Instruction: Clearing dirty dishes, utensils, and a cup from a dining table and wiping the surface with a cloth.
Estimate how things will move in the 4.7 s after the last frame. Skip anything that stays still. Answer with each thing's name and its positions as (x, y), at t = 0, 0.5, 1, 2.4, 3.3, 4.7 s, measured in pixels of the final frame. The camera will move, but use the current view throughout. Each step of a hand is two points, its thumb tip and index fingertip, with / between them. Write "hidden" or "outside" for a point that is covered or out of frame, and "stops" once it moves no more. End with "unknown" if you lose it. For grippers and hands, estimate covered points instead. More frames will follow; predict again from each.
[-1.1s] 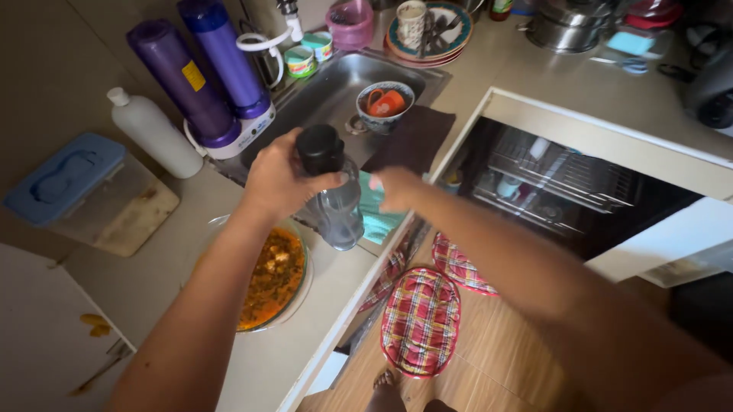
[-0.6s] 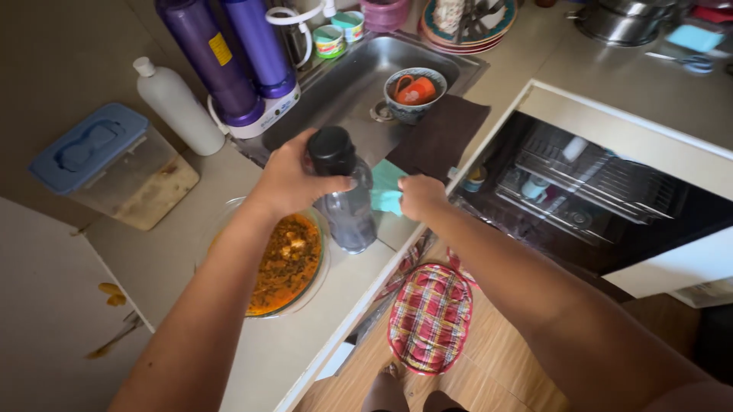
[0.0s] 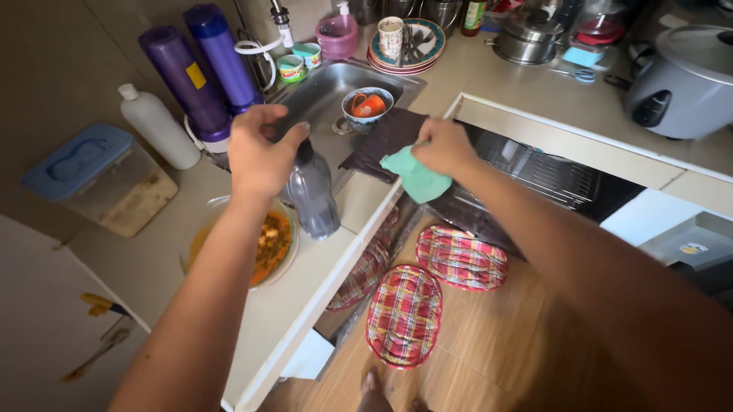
mint green cloth: (417, 175) (331, 249) outside hidden hidden hidden
left hand: (305, 131)/(273, 110) (251, 251)/(260, 237) outside unknown
right hand: (416, 144)/(423, 139) (310, 220)/(292, 221) outside unknown

